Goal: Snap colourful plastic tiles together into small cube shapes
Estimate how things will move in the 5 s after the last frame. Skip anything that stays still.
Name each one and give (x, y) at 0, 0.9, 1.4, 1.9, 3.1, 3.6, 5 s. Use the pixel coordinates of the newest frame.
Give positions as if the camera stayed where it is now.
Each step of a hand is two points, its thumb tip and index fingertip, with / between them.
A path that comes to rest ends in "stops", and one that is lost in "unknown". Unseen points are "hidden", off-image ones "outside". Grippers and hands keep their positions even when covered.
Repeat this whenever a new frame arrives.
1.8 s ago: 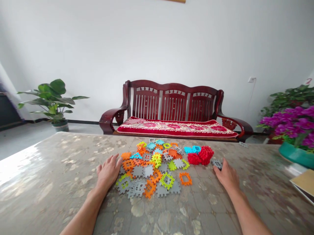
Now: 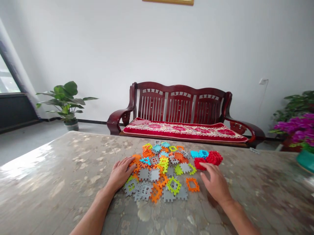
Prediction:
grey lattice tile: hidden hidden hidden (190, 178) (204, 181) (204, 180) (220, 176)
right hand: (204, 173)/(200, 164) (177, 164)/(171, 154) (171, 162)/(169, 159) (197, 169)/(191, 167) (208, 177)/(207, 178) (204, 185)/(204, 174) (218, 178)/(226, 166)

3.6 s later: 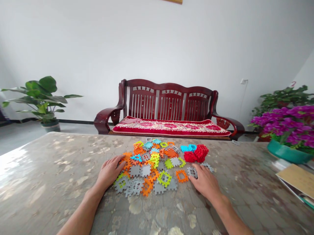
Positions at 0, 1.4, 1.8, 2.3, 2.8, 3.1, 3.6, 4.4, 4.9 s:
grey lattice tile: (192, 172) (206, 167) stops
right hand: (192, 176)/(192, 166) (204, 168)/(211, 158) (205, 169)/(210, 160) (205, 169)/(210, 161) (206, 164)/(205, 158) (187, 170)/(183, 165) (171, 164)/(169, 157) (157, 164)/(152, 155) (152, 171)/(144, 167)

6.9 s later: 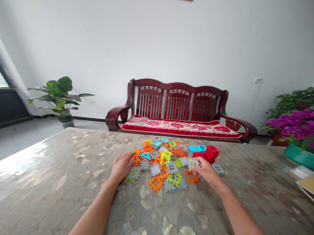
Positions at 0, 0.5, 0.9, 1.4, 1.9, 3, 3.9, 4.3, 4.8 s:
grey lattice tile: (194, 164) (198, 173) (198, 172) (218, 167) stops
grey lattice tile: (171, 168) (171, 168) (171, 168) (171, 168) (171, 168) (171, 168) (171, 167) (194, 165) (203, 172)
right hand: (192, 167)/(192, 161) (201, 177)/(201, 165) (201, 176)/(200, 163) (222, 170)/(226, 160) (217, 170)/(223, 159) (216, 170)/(224, 161) (171, 169)/(169, 166) (196, 163)/(193, 159) (202, 175)/(202, 166)

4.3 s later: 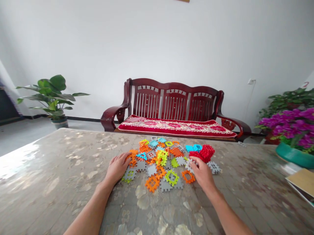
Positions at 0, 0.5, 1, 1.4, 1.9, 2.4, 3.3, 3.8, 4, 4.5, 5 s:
grey lattice tile: (190, 164) (199, 170) (209, 162) (213, 165) stops
solid grey tile: (152, 170) (152, 170) (152, 170) (152, 170) (152, 170) (152, 170) (152, 170) (155, 166) (179, 161) (197, 174) (199, 171)
right hand: (192, 162)/(189, 158) (198, 174)/(199, 165) (208, 165)/(214, 157) (212, 165)/(220, 159) (210, 168)/(219, 161) (211, 168)/(218, 161) (157, 177)/(151, 163) (159, 167)/(154, 163) (183, 161)/(178, 154) (202, 168)/(196, 164) (199, 172)/(195, 169)

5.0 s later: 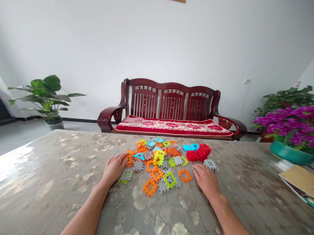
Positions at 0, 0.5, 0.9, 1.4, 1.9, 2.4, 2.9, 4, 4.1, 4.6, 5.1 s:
solid grey tile: (178, 160) (178, 160) (178, 160) (178, 160) (182, 160) (197, 165) stops
lime green square frame tile: (170, 180) (170, 180) (170, 180) (170, 180) (170, 180) (170, 180) (170, 180) (170, 180) (170, 180) (170, 180) (163, 186)
right hand: (196, 171)/(192, 168) (197, 172)/(192, 169) (193, 169)/(188, 165) (179, 164)/(179, 157) (184, 163)/(182, 159) (204, 168)/(200, 161) (208, 171)/(200, 164) (194, 172)/(188, 169) (190, 172)/(185, 170) (173, 175)/(169, 174) (176, 179)/(170, 172)

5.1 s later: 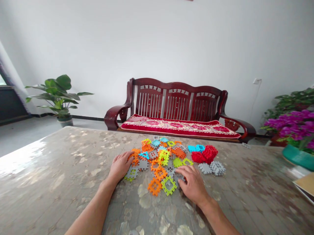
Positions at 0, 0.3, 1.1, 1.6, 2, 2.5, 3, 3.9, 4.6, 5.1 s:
grey lattice tile: (171, 170) (170, 175) (169, 175) (180, 165) (187, 165) (187, 168) (185, 166) (190, 162) (216, 166) (216, 166)
lime green square frame tile: (169, 185) (162, 190) (155, 192) stops
right hand: (182, 179)/(175, 172) (171, 183)/(167, 172) (170, 180)/(167, 168) (184, 171)/(185, 159) (192, 171)/(191, 158) (187, 171)/(189, 160) (191, 171)/(188, 158) (190, 166)/(193, 154) (217, 168)/(220, 158) (216, 169)/(221, 159)

